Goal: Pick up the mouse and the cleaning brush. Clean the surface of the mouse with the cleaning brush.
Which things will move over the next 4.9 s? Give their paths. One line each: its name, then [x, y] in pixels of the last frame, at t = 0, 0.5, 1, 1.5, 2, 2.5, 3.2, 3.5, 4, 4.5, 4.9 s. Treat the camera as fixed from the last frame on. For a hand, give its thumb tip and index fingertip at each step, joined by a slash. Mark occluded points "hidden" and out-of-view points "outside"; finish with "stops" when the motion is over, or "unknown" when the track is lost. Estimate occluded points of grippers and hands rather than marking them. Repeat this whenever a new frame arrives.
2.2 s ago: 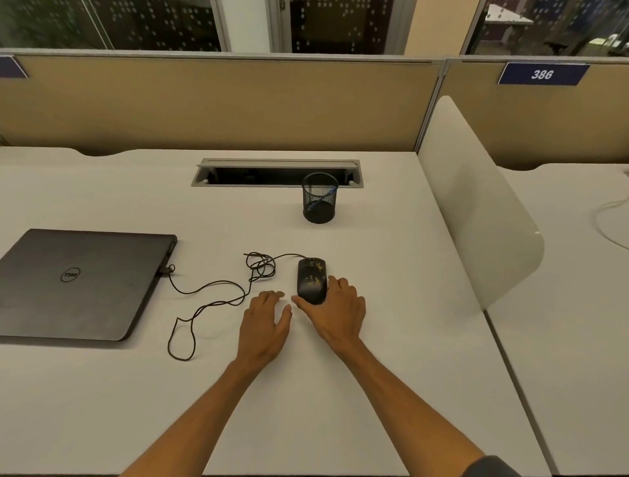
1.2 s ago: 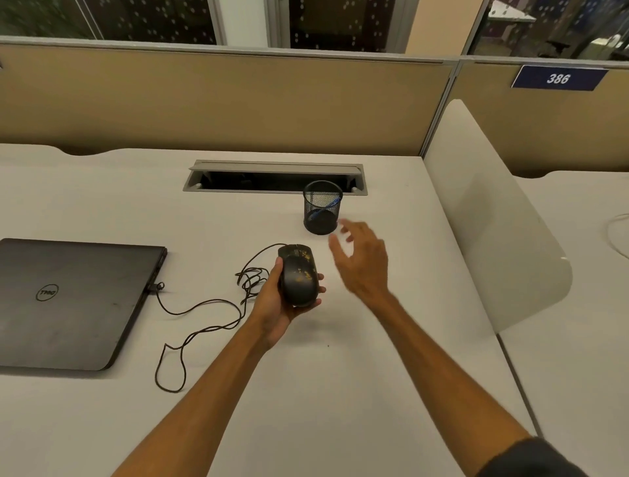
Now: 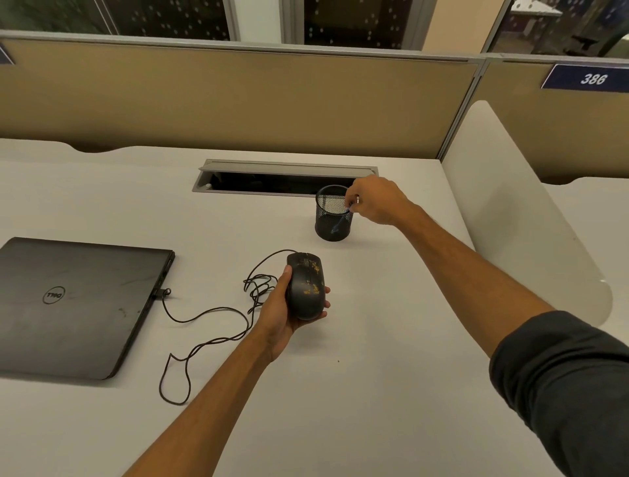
black wired mouse: [306, 285] [298, 300] [270, 367] outside outside outside outside outside outside outside outside
small blue cleaning brush: [344, 214] [355, 197] [411, 305] [506, 466] outside outside outside outside outside hidden outside
left hand: [291, 271]/[315, 276] [278, 284]/[311, 290] [246, 349]/[289, 356] outside/[336, 476] outside outside outside outside outside outside outside
right hand: [351, 204]/[348, 202] [379, 176]/[379, 173] [449, 287]/[461, 269] [527, 452]/[553, 414] outside outside outside outside outside unknown

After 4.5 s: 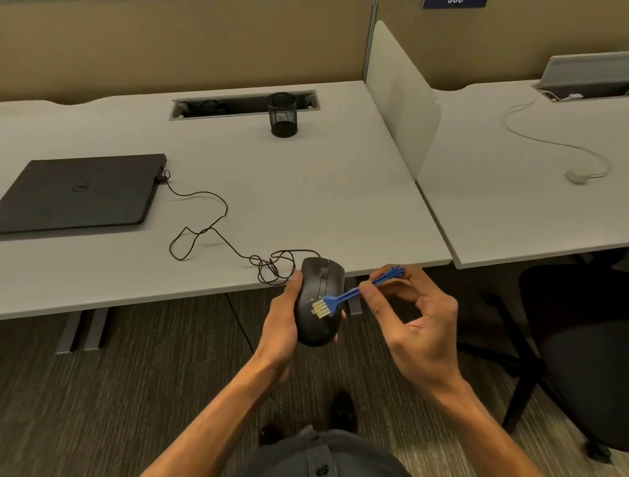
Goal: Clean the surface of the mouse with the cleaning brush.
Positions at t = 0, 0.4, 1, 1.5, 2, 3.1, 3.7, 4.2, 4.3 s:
small blue cleaning brush: [358, 291] [361, 300] [372, 288] [377, 283] [351, 301] [351, 326] [381, 280] [401, 236] [394, 247]
left hand: [295, 271]/[335, 287] [295, 274]/[331, 284] [292, 274]/[329, 286] [296, 277]/[332, 286] [300, 279]/[337, 290] [300, 271]/[322, 272] [303, 270]/[334, 274] [306, 272]/[342, 278] [307, 273]/[344, 280]
right hand: [365, 287]/[373, 275] [367, 294]/[376, 286] [377, 287]/[386, 277] [383, 283]/[391, 271] [359, 298]/[365, 283] [358, 322]/[359, 313] [391, 271]/[393, 261] [404, 230]/[416, 222] [402, 239]/[408, 230]

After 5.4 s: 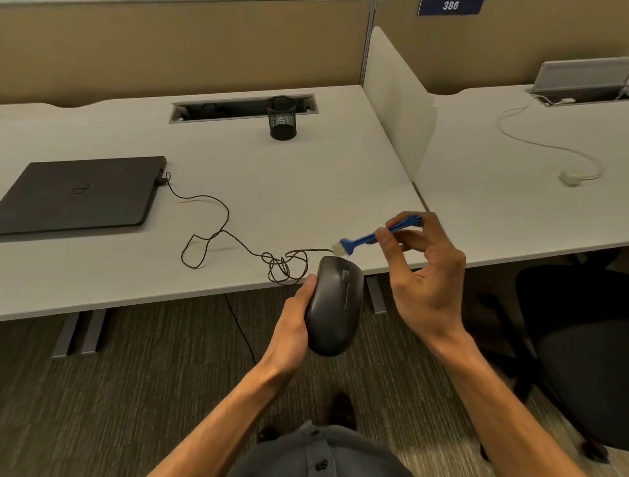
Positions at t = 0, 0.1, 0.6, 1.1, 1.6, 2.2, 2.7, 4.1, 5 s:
black wired mouse: [334, 305] [332, 303] [324, 290] [322, 299] [324, 302] [329, 304] [330, 306] [324, 302] [325, 307]
small blue cleaning brush: [377, 235] [382, 233] [346, 313] [399, 262] [409, 247] [392, 241] [374, 251] [420, 254] [395, 257]
left hand: [314, 281]/[347, 285] [310, 280]/[337, 277] [300, 272]/[326, 270] [300, 268]/[328, 275] [304, 275]/[331, 277] [310, 279]/[342, 279] [311, 278]/[342, 280] [301, 275]/[334, 277] [303, 279]/[337, 281]
right hand: [378, 232]/[390, 220] [384, 231]/[396, 218] [354, 311]/[355, 296] [400, 258]/[413, 250] [410, 240]/[424, 234] [394, 238]/[405, 224] [376, 240]/[391, 230] [424, 250]/[439, 241] [401, 254]/[409, 231]

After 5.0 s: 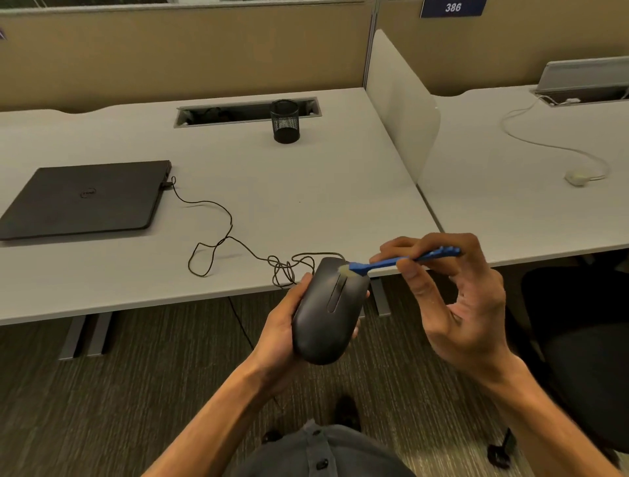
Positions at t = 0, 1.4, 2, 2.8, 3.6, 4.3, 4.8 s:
black wired mouse: [329, 311] [339, 315] [325, 297] [337, 302] [348, 282] [369, 272] [362, 266]
small blue cleaning brush: [400, 262] [390, 239] [364, 310] [400, 242] [444, 214] [409, 231] [443, 212]
left hand: [308, 283]/[341, 284] [317, 290]/[344, 289] [304, 275]/[338, 279] [313, 276]/[341, 277] [330, 255]/[364, 263] [347, 252]/[377, 251] [343, 243]/[365, 245]
right hand: [406, 258]/[414, 235] [386, 237]/[403, 223] [370, 302]/[372, 288] [400, 236]/[416, 225] [448, 209]/[464, 199] [407, 231]/[417, 214] [441, 205]/[458, 195]

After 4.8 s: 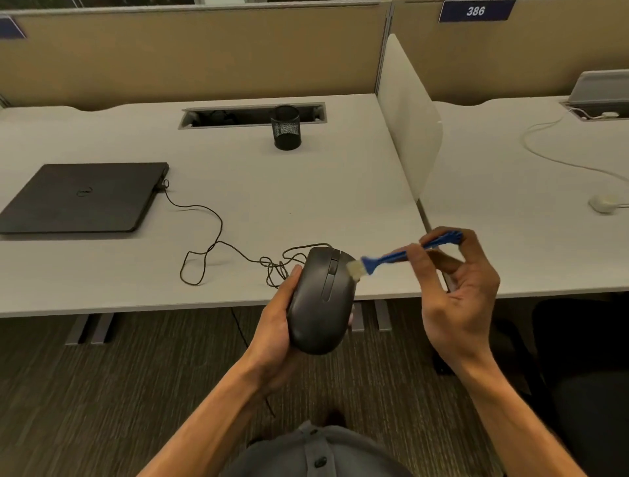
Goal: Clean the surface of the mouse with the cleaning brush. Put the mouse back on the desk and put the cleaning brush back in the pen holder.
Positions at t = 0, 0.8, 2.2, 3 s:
black wired mouse: [321, 300] [288, 238] [301, 194] [296, 196]
small blue cleaning brush: [405, 254] [396, 222] [353, 142] [328, 127]
left hand: [298, 275]/[331, 275] [270, 215]/[309, 220] [316, 205]/[293, 189] [309, 202]/[281, 189]
right hand: [404, 245]/[421, 236] [405, 218]/[416, 205] [358, 139]/[362, 134] [331, 123]/[334, 120]

